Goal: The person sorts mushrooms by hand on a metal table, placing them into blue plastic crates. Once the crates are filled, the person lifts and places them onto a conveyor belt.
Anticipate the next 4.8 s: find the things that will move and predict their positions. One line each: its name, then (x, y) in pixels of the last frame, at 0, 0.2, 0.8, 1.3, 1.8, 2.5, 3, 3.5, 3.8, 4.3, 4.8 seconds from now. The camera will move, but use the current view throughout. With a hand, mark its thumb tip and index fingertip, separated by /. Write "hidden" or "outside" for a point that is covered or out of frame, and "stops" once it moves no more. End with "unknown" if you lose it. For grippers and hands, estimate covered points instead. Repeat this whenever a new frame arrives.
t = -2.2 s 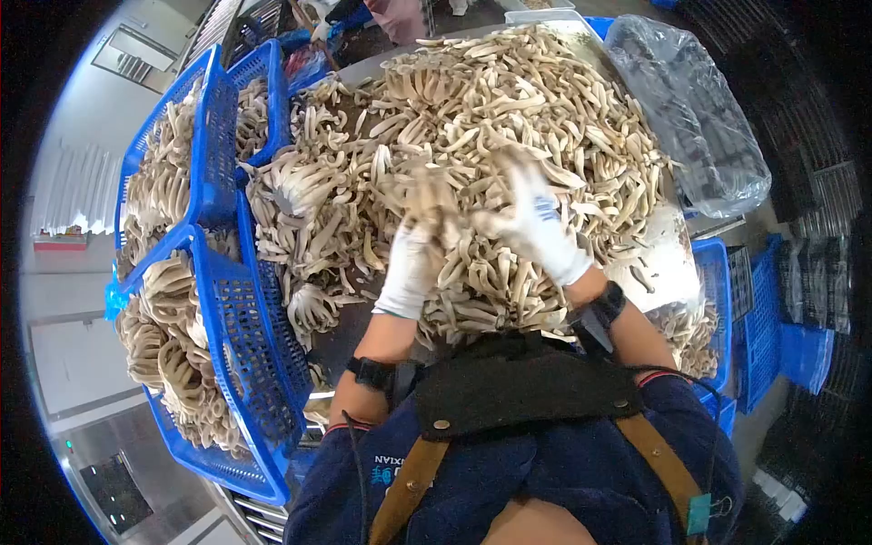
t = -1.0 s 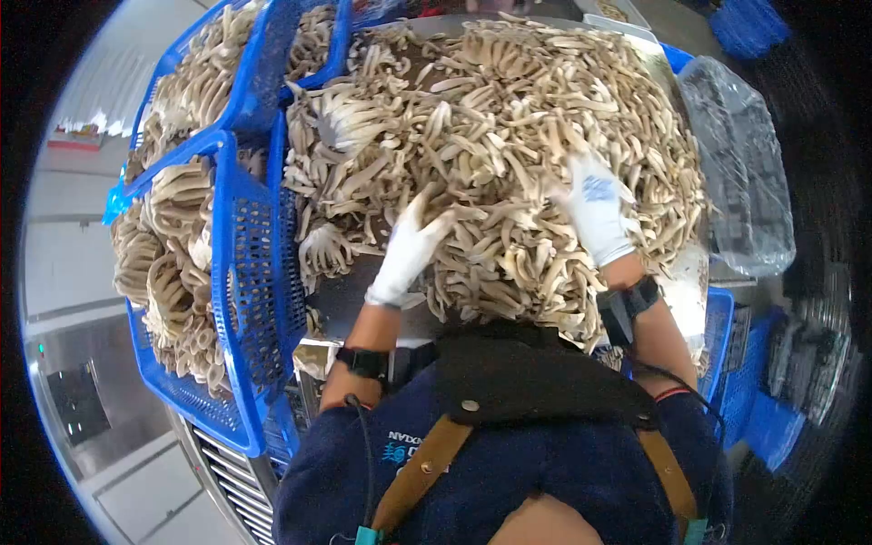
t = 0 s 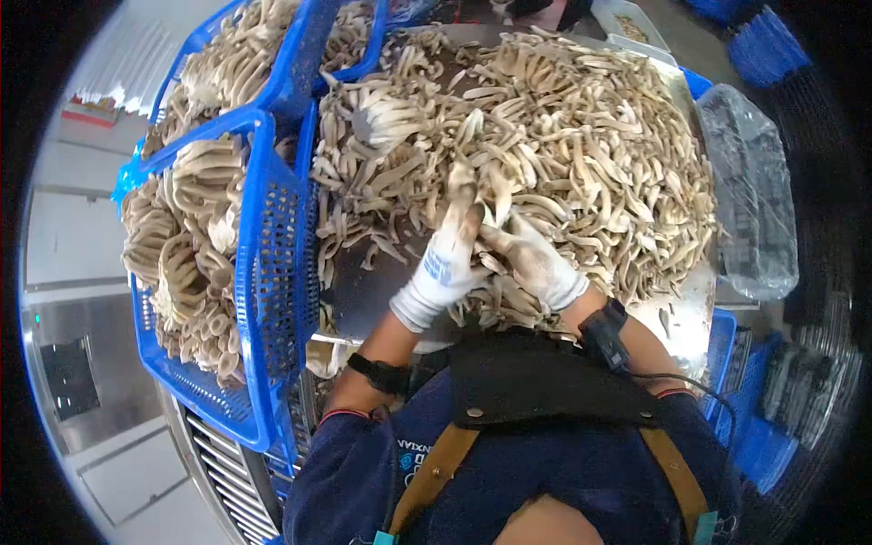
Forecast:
long-stemmed mushroom cluster: (480, 184) (532, 172) (535, 180) (545, 202) (549, 222) (527, 189) hidden hidden hidden hidden hidden
large fan-shaped mushroom cluster: (384, 119) (384, 119) (384, 119) (384, 119) (384, 119) (384, 119) (396, 105) (545, 142) (566, 180) (542, 166) hidden
left hand: (487, 266)/(469, 198) (476, 207)/(475, 176) (549, 195)/(535, 163) (533, 218)/(537, 197) (539, 234)/(546, 233) (524, 200)/(520, 184) (401, 114)/(372, 102) (556, 228)/(559, 176) (563, 209)/(561, 193) (552, 188)/(542, 187) (535, 129)/(524, 105)
right hand: (486, 237)/(486, 193) (534, 228)/(549, 165) (551, 225)/(572, 157) (556, 204)/(556, 191) (549, 233)/(549, 215) (539, 164)/(538, 137) (429, 120)/(417, 112) (552, 165)/(547, 135) (583, 212)/(584, 180) (611, 184)/(614, 161) (631, 126)/(649, 96)

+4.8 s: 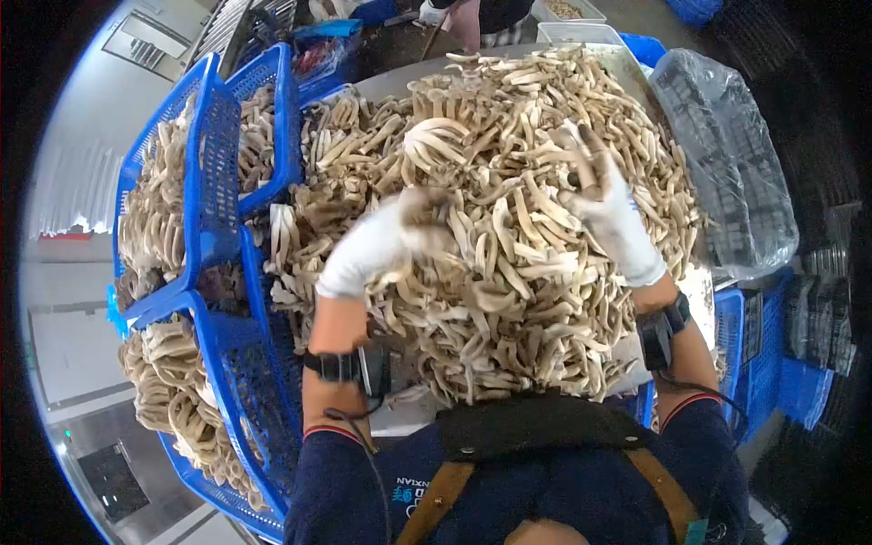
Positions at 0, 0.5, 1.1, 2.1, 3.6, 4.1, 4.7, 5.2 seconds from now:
white curved mushroom cluster: (436, 144) (468, 189) (480, 296) (481, 325) (494, 367) (385, 318) (454, 326) hidden
left hand: (449, 240)/(440, 194) (467, 165)/(473, 170) (486, 330)/(486, 280) (488, 345)/(449, 281) (483, 368)/(492, 359) (425, 326)/(410, 305) (475, 319)/(479, 308) (488, 333)/(474, 274)
right hand: (569, 190)/(588, 129) (504, 221)/(510, 185) (500, 315)/(506, 240) (535, 300)/(561, 241) (501, 377)/(496, 351) (500, 310)/(512, 243) (561, 325)/(561, 313) (524, 300)/(543, 233)

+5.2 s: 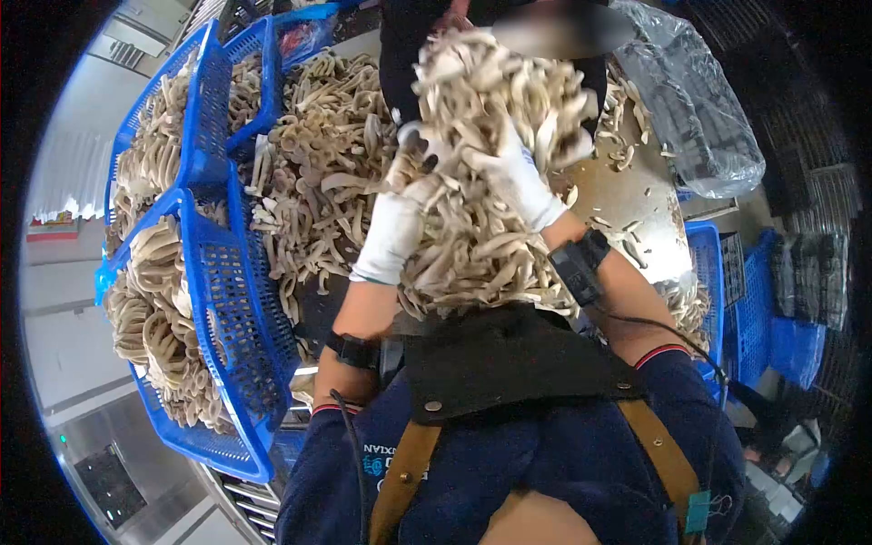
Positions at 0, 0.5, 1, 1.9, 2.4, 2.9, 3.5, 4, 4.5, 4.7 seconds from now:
heap of loose mushrooms: (477, 259) (481, 252) (561, 172) (553, 178) (533, 91) (561, 130) stops
brown-capped mushroom cluster: (304, 159) (304, 159) (304, 159) (304, 159) (304, 159) (319, 148) (449, 165) (486, 117) (524, 289) (517, 243)
left hand: (437, 183)/(424, 139) (373, 288)/(386, 288) (538, 149)/(541, 152) (447, 327)/(424, 282) (514, 104)/(489, 74) (297, 122)/(291, 127) (435, 191)/(426, 190) (472, 112)/(462, 93) (492, 288)/(508, 251) (521, 281)/(521, 218)
right hand: (468, 153)/(481, 106) (583, 298)/(607, 253) (594, 183)/(596, 168) (562, 271)/(559, 242) (542, 135)/(536, 118) (427, 123)/(420, 107) (468, 83)/(464, 82) (490, 133)/(524, 101) (548, 290)/(556, 259) (542, 260)/(538, 227)

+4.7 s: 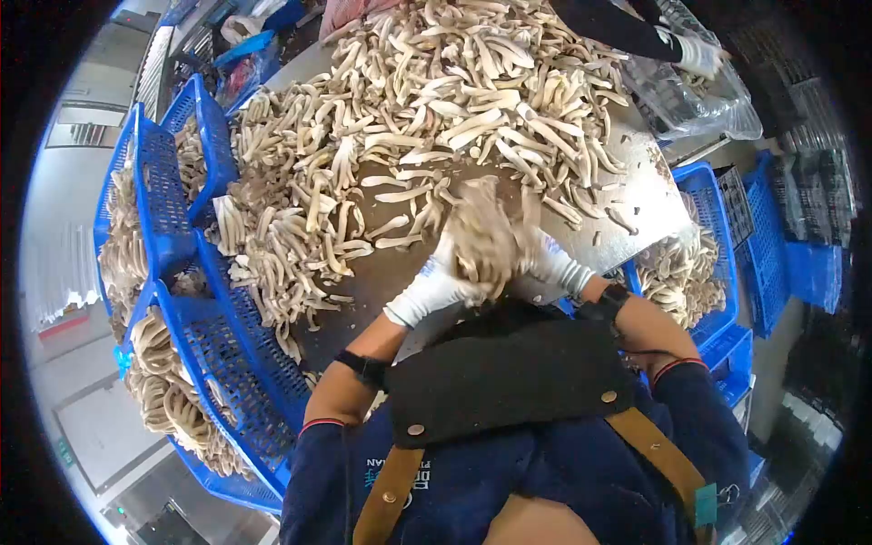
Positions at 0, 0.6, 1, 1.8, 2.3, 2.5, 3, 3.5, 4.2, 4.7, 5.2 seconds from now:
brown-capped mushroom cluster: (485, 243) (407, 244) (431, 261) (364, 271) (405, 267) (399, 272) (424, 272) (427, 261) (439, 230) hidden hidden
thick-stemmed mushroom cluster: hidden hidden hidden hidden hidden hidden (361, 257) (361, 257) (361, 257) (361, 257) (403, 240)
left hand: (488, 290)/(476, 221) (438, 280)/(427, 252) (447, 295)/(434, 262) (404, 291)/(402, 272) (403, 281)/(405, 275) (409, 287)/(412, 280) (414, 290)/(423, 281) (397, 275)/(398, 256) (382, 272)/(389, 260) (369, 270)/(379, 251) (431, 246)/(437, 237)
right hand: (512, 256)/(503, 221) (426, 266)/(416, 219) (434, 255)/(405, 246) (418, 263)/(422, 240) (421, 269)/(420, 254) (418, 275)/(415, 247) (425, 288)/(417, 260) (422, 274)/(416, 228) (431, 279)/(450, 210) (431, 289)/(430, 226) (450, 246)/(451, 227)

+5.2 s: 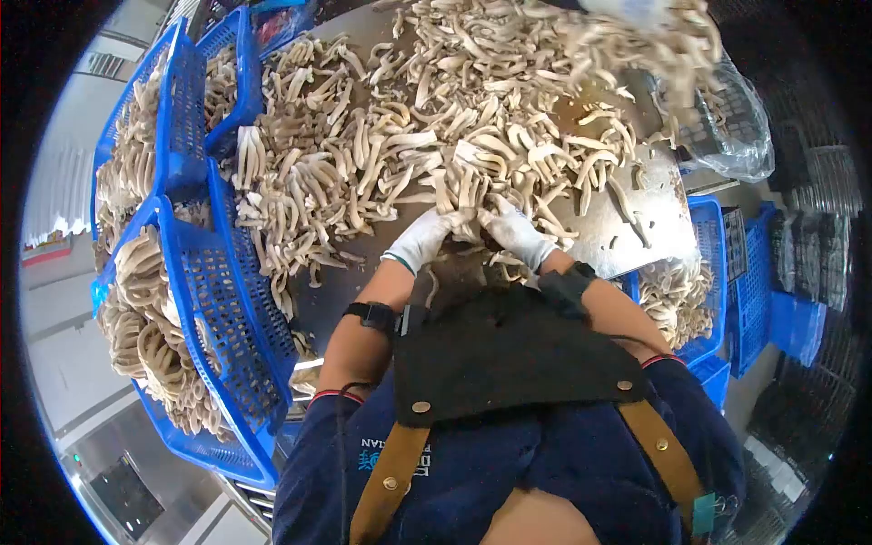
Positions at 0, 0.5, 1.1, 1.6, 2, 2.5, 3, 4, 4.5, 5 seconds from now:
thick-stemmed mushroom cluster: (462, 195) (431, 212) (435, 228) (449, 248) (458, 243) (442, 234) (446, 259) hidden hidden hidden
small white-based mushroom cluster: (480, 158) (480, 158) (480, 158) (480, 158) (480, 158) (480, 158) (480, 158) (455, 163) (453, 216) (434, 232)
left hand: (468, 214)/(471, 209) (443, 228)/(445, 215) (445, 232)/(445, 215) (444, 254)/(445, 243) (465, 252)/(462, 244) (461, 243)/(464, 241) (449, 266)/(458, 268) (415, 224)/(383, 199) (457, 232)/(458, 209) (439, 239)/(446, 225)
right hand: (480, 221)/(483, 203) (479, 219)/(485, 207) (470, 237)/(470, 219) (464, 243)/(455, 227) (473, 243)/(468, 236) (484, 229)/(476, 218) (461, 248)/(452, 233) (464, 171)/(455, 162) (482, 224)/(478, 206) (465, 220)/(458, 209)

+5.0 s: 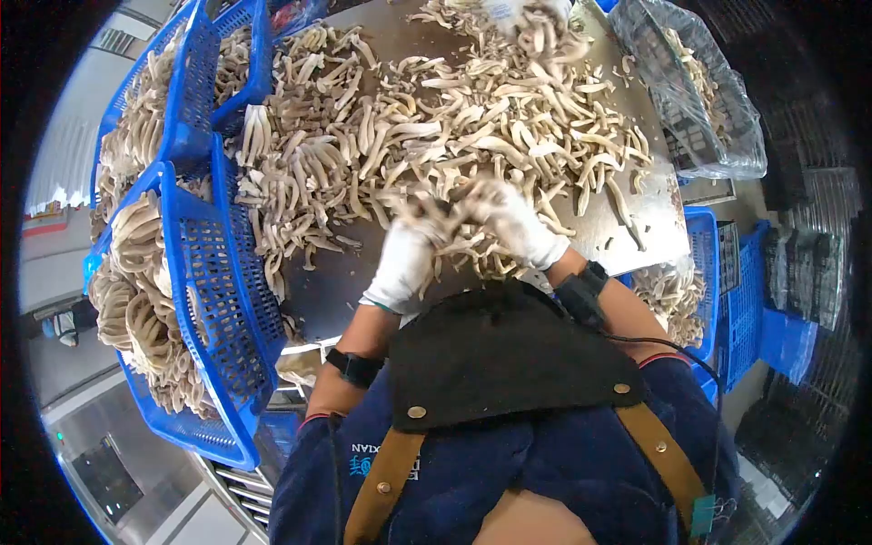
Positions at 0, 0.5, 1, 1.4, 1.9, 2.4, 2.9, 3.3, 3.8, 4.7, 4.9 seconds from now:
small white-based mushroom cluster: (436, 211) (383, 208) hidden hidden hidden hidden hidden hidden hidden hidden hidden
batch of separated mushroom stems: (490, 153) (473, 195) (469, 183) (529, 92) (551, 100) (551, 100) hidden hidden hidden hidden hidden
beige mushroom cluster: (317, 161) (317, 161) (317, 161) (317, 161) (323, 194) (374, 171) (467, 238) (442, 195) (430, 187) (461, 160) (468, 144)
left hand: (439, 223)/(447, 209) (405, 213)/(377, 184) (386, 222)/(346, 211) (441, 114)/(428, 94) (375, 228)/(348, 204) (349, 182)/(367, 159) (458, 274)/(453, 231) (449, 213)/(449, 200) (454, 210)/(452, 202) (469, 187)/(471, 172) (458, 174)/(452, 170)
right hand: (466, 204)/(460, 194) (505, 216)/(496, 192) (459, 261)/(442, 240) (507, 136)/(497, 116) (324, 181)/(320, 150) (405, 224)/(388, 175) (485, 286)/(477, 235) (472, 214)/(472, 184) (502, 176)/(502, 158) (482, 169)/(477, 158) (476, 158)/(468, 151)

